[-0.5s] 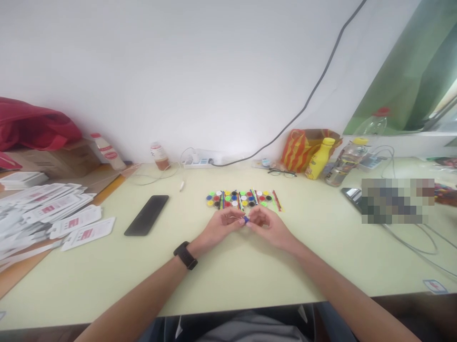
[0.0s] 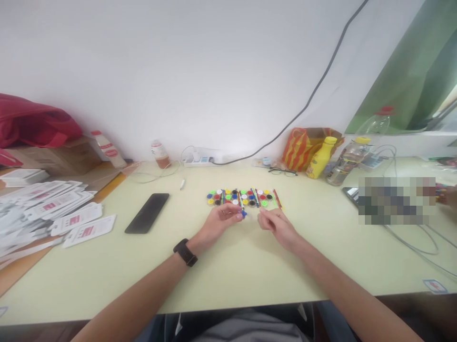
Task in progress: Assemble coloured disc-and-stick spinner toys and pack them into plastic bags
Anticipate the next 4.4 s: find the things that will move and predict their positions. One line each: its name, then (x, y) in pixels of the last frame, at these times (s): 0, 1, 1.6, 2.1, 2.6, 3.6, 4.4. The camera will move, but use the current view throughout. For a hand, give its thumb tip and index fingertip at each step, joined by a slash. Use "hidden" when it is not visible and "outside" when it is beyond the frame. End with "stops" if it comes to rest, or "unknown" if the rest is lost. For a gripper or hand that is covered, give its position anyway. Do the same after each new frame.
blue disc-and-stick spinner: (244, 214) (244, 216) (245, 220) (249, 228) (285, 224) (309, 205) (309, 205)
green stick: (274, 199) (274, 199) (274, 199) (274, 199) (274, 199) (273, 210) (277, 203)
left hand: (244, 218)/(242, 212) (244, 218)/(244, 213) (245, 221)/(247, 216) (246, 218)/(246, 216) (244, 218)/(244, 219) stops
right hand: (260, 208)/(270, 231) (255, 213)/(261, 197) (248, 221)/(251, 220) (254, 231)/(257, 235) (288, 227)/(286, 228) (279, 205)/(277, 209) (277, 204)/(272, 205)

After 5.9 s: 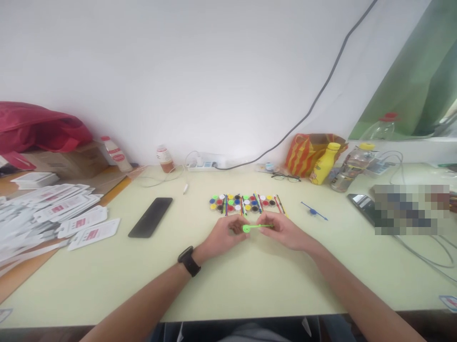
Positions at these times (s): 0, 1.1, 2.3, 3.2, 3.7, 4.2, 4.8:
green stick: (258, 226) (250, 231) (248, 233) (251, 233) (290, 240) (289, 236) (310, 213)
green disc: (246, 228) (249, 232) (250, 234) (250, 234) (291, 244) (290, 239) hidden
left hand: (252, 236)/(250, 230) (252, 237)/(253, 234) (247, 240)/(253, 231) (238, 231)/(245, 223) (242, 231)/(247, 228) stops
right hand: (259, 228)/(258, 230) (254, 235)/(255, 236) (254, 236)/(249, 234) (250, 235)/(255, 240) (292, 242)/(297, 250) (293, 242)/(294, 248) (315, 216)/(319, 221)

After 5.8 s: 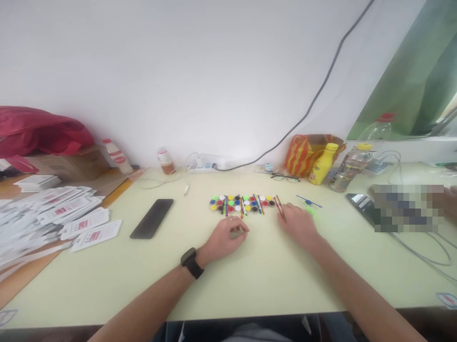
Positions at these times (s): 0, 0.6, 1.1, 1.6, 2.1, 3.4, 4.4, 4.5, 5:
red stick: (278, 207) (276, 207) (258, 221) (251, 223) (278, 204) (279, 221) (249, 231) stops
red disc: (266, 203) (266, 203) (266, 203) (266, 203) (266, 203) (269, 226) (246, 232) stops
left hand: (245, 234)/(248, 235) (246, 229)/(249, 216) (250, 230)/(251, 234) (253, 235)/(254, 237) (251, 235)/(250, 240) (251, 237)/(251, 230) (254, 237)/(254, 232) stops
right hand: (283, 215)/(285, 217) (281, 209)/(282, 211) (265, 223)/(261, 216) (250, 225)/(252, 233) (282, 207)/(282, 209) (285, 215)/(286, 222) (255, 230)/(256, 229) stops

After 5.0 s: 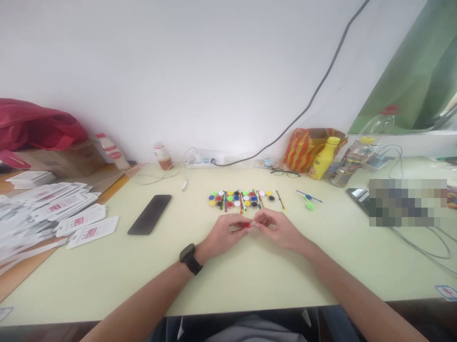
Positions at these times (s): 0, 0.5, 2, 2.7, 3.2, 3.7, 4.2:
red stick: (246, 226) (247, 230) (248, 220) (250, 223) (246, 217) (248, 220) (250, 223)
left hand: (252, 230)/(255, 226) (252, 237)/(254, 233) (250, 226)/(248, 221) (251, 227)/(249, 223) (247, 222)/(245, 217) (249, 224)/(248, 219) (249, 228)/(251, 221)
right hand: (255, 225)/(255, 227) (254, 230)/(258, 230) (259, 217)/(266, 228) (253, 225)/(255, 223) (258, 214)/(255, 219) (257, 216)/(262, 221) (260, 213)/(264, 217)

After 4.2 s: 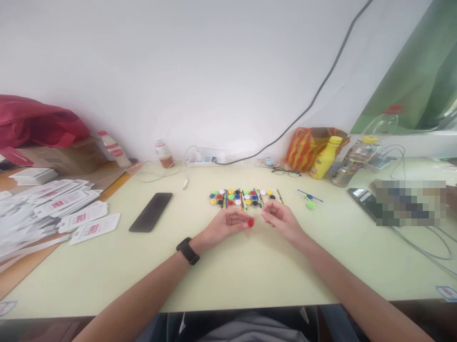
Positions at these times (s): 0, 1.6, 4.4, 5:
left hand: (250, 227)/(252, 220) (239, 207)/(238, 206) unknown
right hand: (261, 212)/(264, 215) (262, 231)/(264, 238) (286, 207)/(289, 209) (286, 207)/(289, 208)

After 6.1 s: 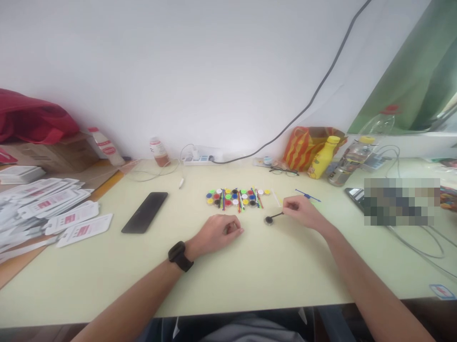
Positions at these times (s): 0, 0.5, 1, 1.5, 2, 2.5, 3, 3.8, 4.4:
black stick: (277, 215) (251, 226) (245, 222) (241, 224) (239, 222) (244, 227) stops
black disc: (268, 219) (243, 228) stops
left hand: (242, 231)/(238, 233) (243, 233)/(240, 227) (244, 232)/(242, 226) (244, 231)/(243, 226) (244, 231)/(244, 226) (245, 232)/(244, 233) (242, 224)/(242, 222) (236, 215)/(238, 217) (236, 215)/(237, 217)
right hand: (285, 212)/(290, 215) (261, 226)/(261, 231) (253, 221)/(250, 223) (250, 226)/(245, 230) (253, 228)/(248, 234) (255, 230)/(246, 235) (255, 229)/(250, 220) (255, 225)/(254, 223) (250, 242)/(241, 223)

